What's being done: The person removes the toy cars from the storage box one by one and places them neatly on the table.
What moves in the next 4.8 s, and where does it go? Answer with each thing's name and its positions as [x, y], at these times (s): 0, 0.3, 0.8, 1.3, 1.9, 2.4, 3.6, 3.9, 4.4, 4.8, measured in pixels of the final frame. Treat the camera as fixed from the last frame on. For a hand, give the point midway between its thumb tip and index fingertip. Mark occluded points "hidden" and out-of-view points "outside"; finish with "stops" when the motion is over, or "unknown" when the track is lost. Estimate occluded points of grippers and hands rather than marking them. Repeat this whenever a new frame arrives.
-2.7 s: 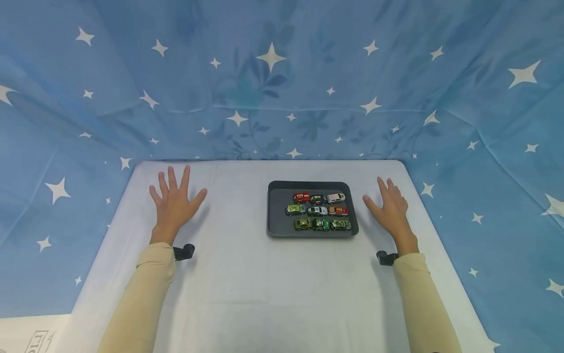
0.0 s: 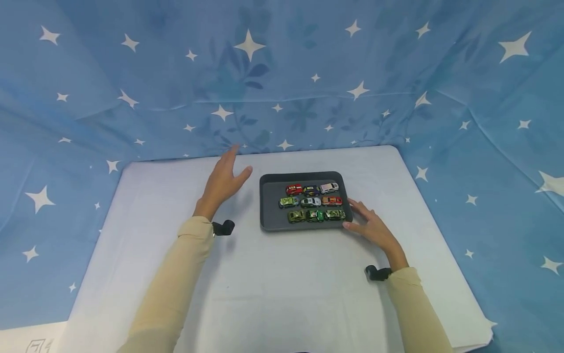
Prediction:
white toy car: [328, 187] [328, 187] [328, 187] [328, 187] [331, 186] [331, 186] [320, 174] [302, 169] [274, 167] [252, 173]
left hand: [249, 156] [271, 154] [315, 159] [337, 175] [335, 187] [333, 189] [323, 178] [303, 172] [276, 170] [255, 176]

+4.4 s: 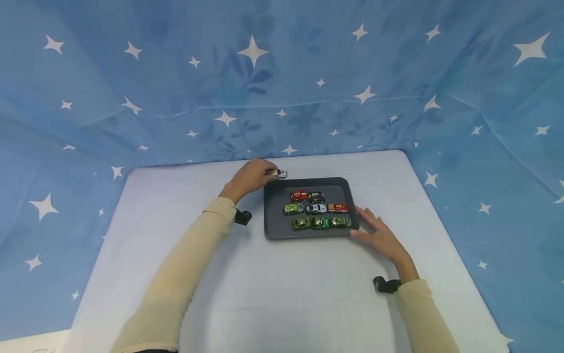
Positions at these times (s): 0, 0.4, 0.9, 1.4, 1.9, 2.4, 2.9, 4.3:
white toy car: [278, 174] [256, 179] [247, 190] [247, 197] stops
left hand: [280, 177] [259, 182] [249, 191] [249, 198] [248, 200] [248, 200] [259, 186] [315, 178]

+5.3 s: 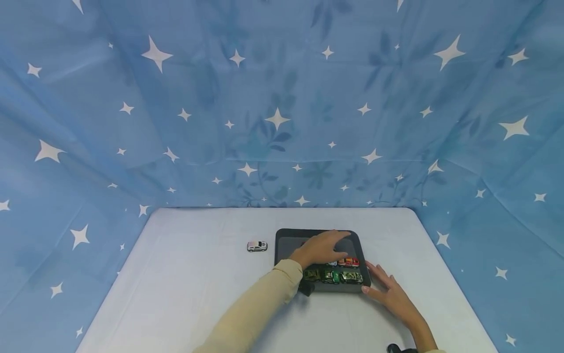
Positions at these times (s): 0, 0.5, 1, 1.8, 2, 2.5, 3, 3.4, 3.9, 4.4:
orange and red toy car: [348, 262] [348, 262] [351, 262] [351, 262] [351, 262] [352, 259] [332, 246] [309, 237] [285, 234] [268, 240]
left hand: [353, 245] [359, 258] [358, 263] [356, 264] [356, 264] [358, 262] [339, 250] [315, 241] [292, 237] [274, 242]

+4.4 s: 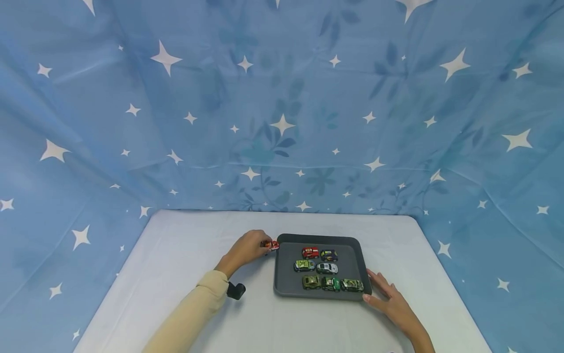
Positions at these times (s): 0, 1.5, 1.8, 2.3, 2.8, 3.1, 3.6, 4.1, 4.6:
orange and red toy car: [270, 245] [258, 265] stops
left hand: [275, 248] [263, 267] [263, 267] [268, 247] [288, 236] [309, 240] [345, 255] [362, 269] [363, 278]

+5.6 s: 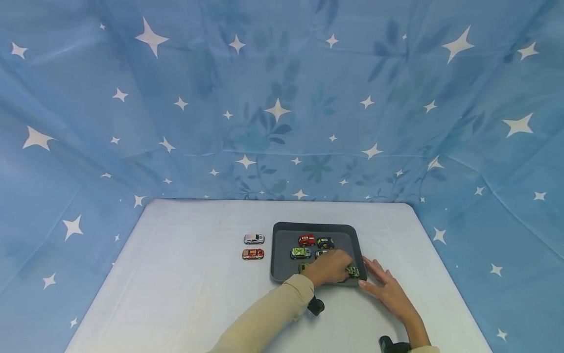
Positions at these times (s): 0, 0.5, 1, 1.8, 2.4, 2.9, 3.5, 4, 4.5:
green camouflage toy car: [350, 271] [350, 267] [346, 260] [322, 250] [290, 244] [265, 247] [250, 265] [249, 270] [250, 272]
left hand: [352, 275] [352, 273] [350, 265] [327, 252] [296, 245] [271, 251] [254, 266] [252, 272] [254, 274]

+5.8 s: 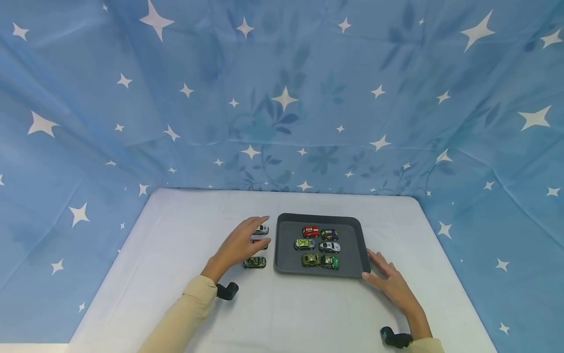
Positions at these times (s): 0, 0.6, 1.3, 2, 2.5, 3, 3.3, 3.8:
left hand: [273, 230] [300, 223] [331, 222] [343, 225] [340, 231] [339, 236] stops

